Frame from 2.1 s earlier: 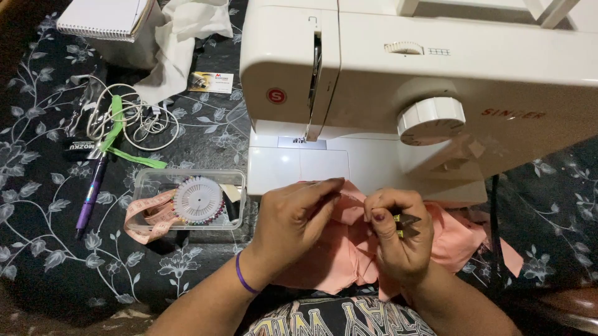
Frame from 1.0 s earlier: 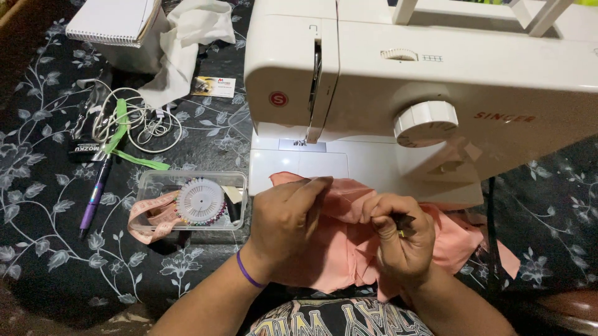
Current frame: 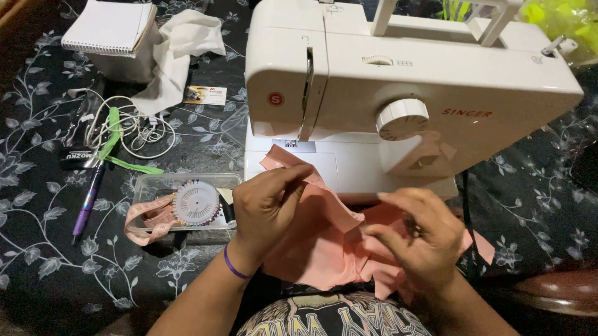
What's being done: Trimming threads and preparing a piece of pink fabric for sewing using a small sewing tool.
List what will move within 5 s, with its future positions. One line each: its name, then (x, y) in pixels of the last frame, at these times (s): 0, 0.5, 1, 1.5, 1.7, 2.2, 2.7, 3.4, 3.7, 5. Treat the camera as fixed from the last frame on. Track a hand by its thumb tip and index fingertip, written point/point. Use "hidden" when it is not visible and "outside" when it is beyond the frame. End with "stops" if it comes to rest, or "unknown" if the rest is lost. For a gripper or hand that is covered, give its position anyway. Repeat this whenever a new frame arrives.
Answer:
pink fabric piece: (348, 238) (336, 230) (326, 229) (325, 227) (324, 225) (325, 230) (326, 229) (327, 228) (326, 227) (327, 233)
small yellow-handled thread snips: (415, 229) (373, 227) (345, 237) (359, 214) (355, 205) (334, 209) stops
left hand: (300, 179)/(309, 171) (315, 183)/(317, 172) (332, 204)/(317, 166) (319, 198)/(308, 159) (310, 192)/(301, 158) (317, 196)/(304, 173) (313, 194)/(304, 166) (317, 194)/(311, 169) (315, 194)/(313, 166) (321, 201)/(309, 174)
right hand: (364, 229)/(382, 197) (345, 192)/(349, 202) (342, 216)/(334, 207) (332, 209)/(329, 211) (344, 216)/(322, 203) (339, 206)/(323, 226) (339, 207)/(329, 227) stops

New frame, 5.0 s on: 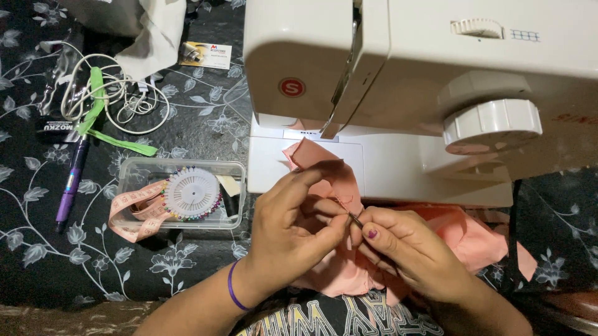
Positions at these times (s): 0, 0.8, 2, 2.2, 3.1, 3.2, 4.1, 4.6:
small yellow-handled thread snips: (361, 227) (363, 228) (362, 228) (362, 228) (369, 237) (370, 236) (368, 230) (367, 229)
left hand: (342, 214)/(330, 178) (342, 211)/(343, 176) (342, 214)/(341, 176) (342, 213)/(343, 176) (346, 215)/(343, 178) (348, 217)/(344, 177) (347, 213)/(345, 177) (350, 215)/(352, 183)

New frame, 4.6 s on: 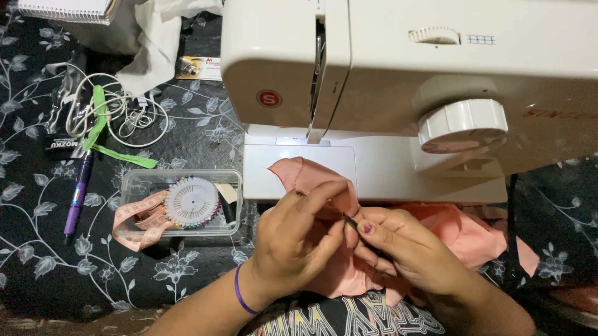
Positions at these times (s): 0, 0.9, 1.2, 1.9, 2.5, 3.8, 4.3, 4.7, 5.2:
left hand: (340, 217)/(338, 185) (338, 216)/(341, 183) (340, 217)/(344, 183) (337, 214)/(343, 183) (338, 217)/(342, 185) (339, 218)/(341, 179) (349, 226)/(347, 191) (351, 230)/(347, 193) (346, 227)/(351, 199)

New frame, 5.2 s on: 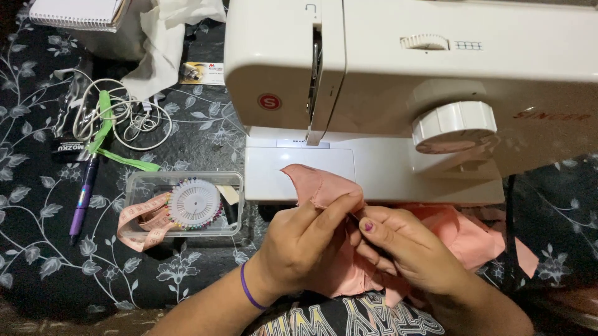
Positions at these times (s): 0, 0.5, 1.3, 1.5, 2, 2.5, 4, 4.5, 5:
small yellow-handled thread snips: (361, 228) (360, 230) (362, 231) (367, 234) (368, 240) (369, 240) (373, 245) stops
left hand: (348, 226)/(352, 198) (352, 224)/(349, 190) (348, 226)/(354, 198) (348, 228)/(354, 199) (347, 230)/(351, 195) (349, 228)/(345, 193) (349, 228)/(359, 205) (351, 230)/(361, 207) (353, 231)/(359, 201)
right hand: (359, 218)/(345, 238) (357, 222)/(354, 246) (360, 220)/(349, 239) (359, 222)/(339, 224) (362, 223)/(354, 247) (364, 225)/(351, 248) (359, 221)/(341, 238) (362, 222)/(343, 233) (360, 220)/(356, 245)

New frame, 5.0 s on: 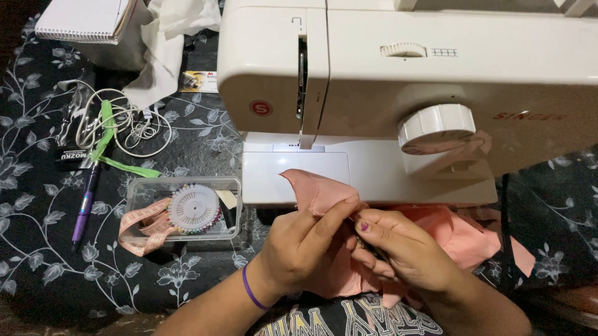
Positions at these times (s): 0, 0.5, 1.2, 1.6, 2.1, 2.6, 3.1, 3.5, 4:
pink fabric piece: (344, 261) (344, 261) (349, 257) (354, 252) (362, 249) (361, 250) (361, 263) (370, 260) (368, 248)
small yellow-handled thread snips: (368, 244) (371, 244) (395, 227) (387, 216) (407, 211) (387, 202) (389, 227) (416, 203) (418, 207)
left hand: (348, 232)/(353, 202) (345, 229)/(355, 207) (331, 211)/(339, 190) (338, 210)/(342, 202) (340, 209)/(340, 205) (340, 218)/(343, 213) (343, 217)/(343, 220) (349, 224)/(347, 224) (322, 195)/(301, 178)
right hand: (355, 222)/(352, 246) (356, 220)/(358, 249) (352, 229)/(368, 215) (353, 219)/(354, 206) (381, 206)/(378, 204) (368, 209)/(363, 212) (347, 215)/(349, 210) (388, 197)/(379, 202) (391, 204)/(383, 216)

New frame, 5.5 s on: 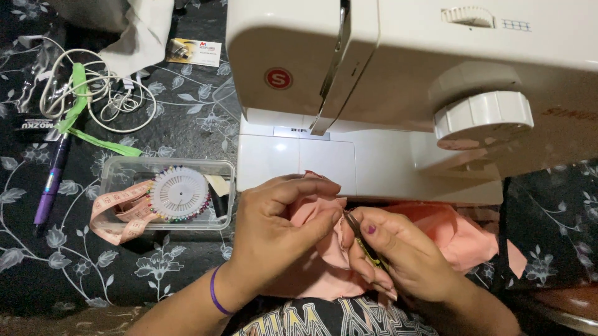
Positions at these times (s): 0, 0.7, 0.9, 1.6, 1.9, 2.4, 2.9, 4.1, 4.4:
pink fabric piece: (335, 254) (336, 259) (336, 260) (336, 263) stops
left hand: (336, 207)/(336, 195) (333, 209)/(339, 198) (333, 211)/(341, 199) (336, 214)/(341, 203) (333, 216)/(342, 203) (333, 215)/(342, 205) (335, 216)/(343, 204) (336, 218)/(346, 208) (335, 220)/(346, 208)

